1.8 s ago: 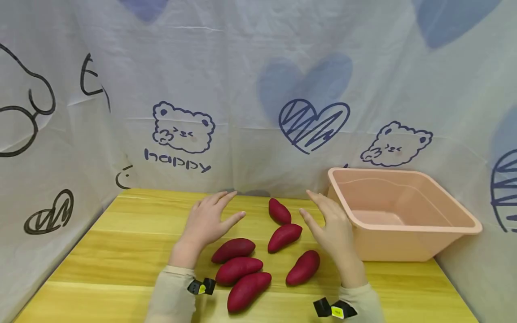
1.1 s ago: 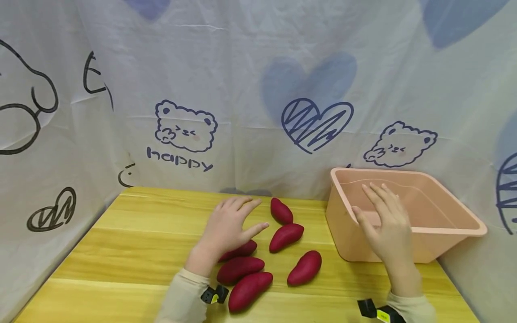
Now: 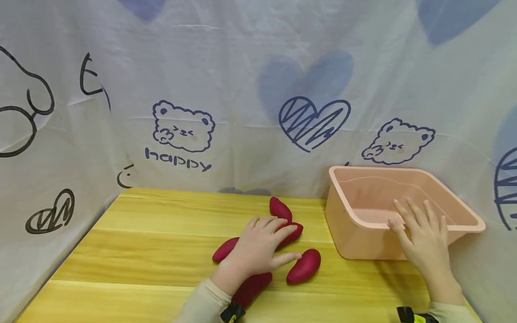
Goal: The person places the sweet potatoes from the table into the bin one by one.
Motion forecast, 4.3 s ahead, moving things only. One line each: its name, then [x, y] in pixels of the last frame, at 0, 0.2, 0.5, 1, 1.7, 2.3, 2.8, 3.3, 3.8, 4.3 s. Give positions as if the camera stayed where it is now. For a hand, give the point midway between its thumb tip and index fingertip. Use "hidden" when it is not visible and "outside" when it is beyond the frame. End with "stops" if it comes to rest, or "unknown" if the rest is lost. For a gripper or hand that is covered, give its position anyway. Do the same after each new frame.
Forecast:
purple-red sweet potato: [305, 267] [305, 267] [305, 267] [305, 267] [307, 265] [309, 266] [308, 266] [308, 258] [308, 243] [313, 224]
left hand: [295, 238] [302, 246] [313, 261] [317, 261] [312, 261] [312, 264] [311, 264] [311, 255] [310, 241] [316, 224]

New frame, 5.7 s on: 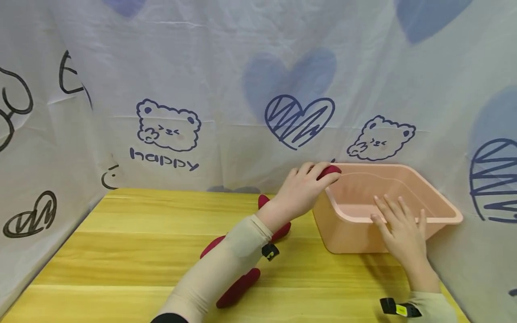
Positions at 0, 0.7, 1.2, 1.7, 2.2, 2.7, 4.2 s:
purple-red sweet potato: [324, 177] [344, 170] [353, 172] [358, 187] [365, 200] [371, 213] [371, 213]
left hand: [326, 180] [346, 173] [354, 173] [353, 179] [350, 181] [350, 182] [331, 189]

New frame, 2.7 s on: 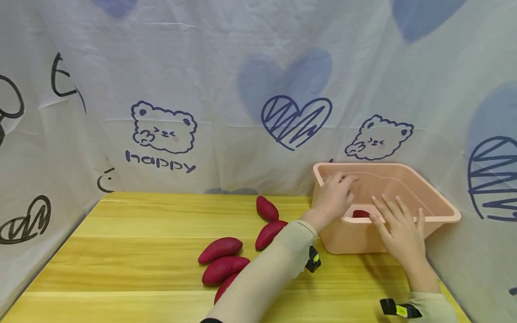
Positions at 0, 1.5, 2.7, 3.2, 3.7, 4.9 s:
purple-red sweet potato: [229, 288] [229, 288] [229, 288] [229, 288] hidden [241, 291]
left hand: [348, 182] [328, 189] [296, 217] [279, 245] [268, 272] [254, 281]

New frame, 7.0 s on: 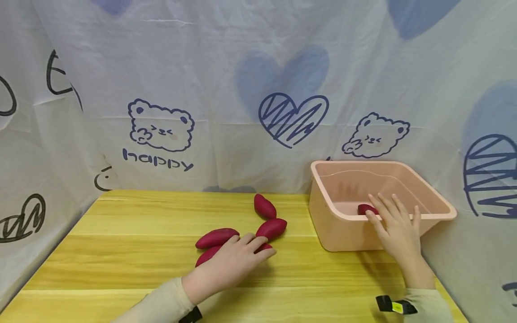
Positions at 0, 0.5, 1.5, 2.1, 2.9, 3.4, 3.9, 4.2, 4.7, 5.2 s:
purple-red sweet potato: [253, 256] [268, 234] [304, 195] [327, 182] [354, 170] [357, 170] [357, 177] [357, 178] [356, 178] [344, 203]
left hand: [264, 248] [276, 233] [311, 192] [331, 180] [355, 170] [360, 171] [355, 177] stops

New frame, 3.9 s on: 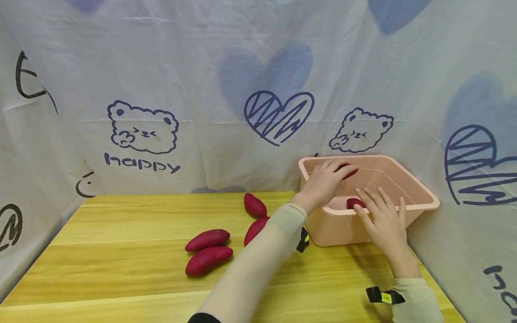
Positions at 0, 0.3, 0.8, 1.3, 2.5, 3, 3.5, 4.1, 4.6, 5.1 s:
purple-red sweet potato: [343, 172] [342, 173] [341, 173] [329, 199] stops
left hand: [343, 173] [342, 174] [342, 174] [343, 173] [331, 177] [324, 188] [318, 199] [302, 208] [287, 217] [274, 220]

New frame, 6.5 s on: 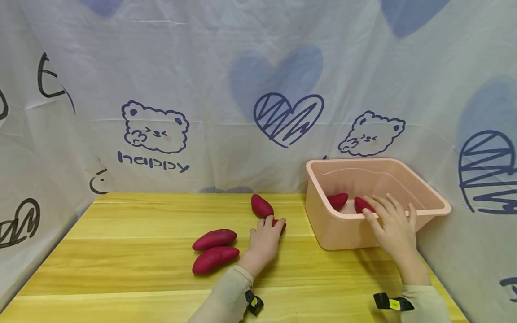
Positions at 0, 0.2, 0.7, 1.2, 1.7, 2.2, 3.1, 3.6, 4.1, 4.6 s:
purple-red sweet potato: [271, 229] [271, 228] [275, 223] [278, 216] [284, 212] [289, 203] [303, 182] [315, 170] [327, 164] [345, 162]
left hand: [278, 223] [279, 223] [280, 218] [284, 213] [290, 209] [294, 199] [307, 179] [318, 170] [329, 163] [345, 164]

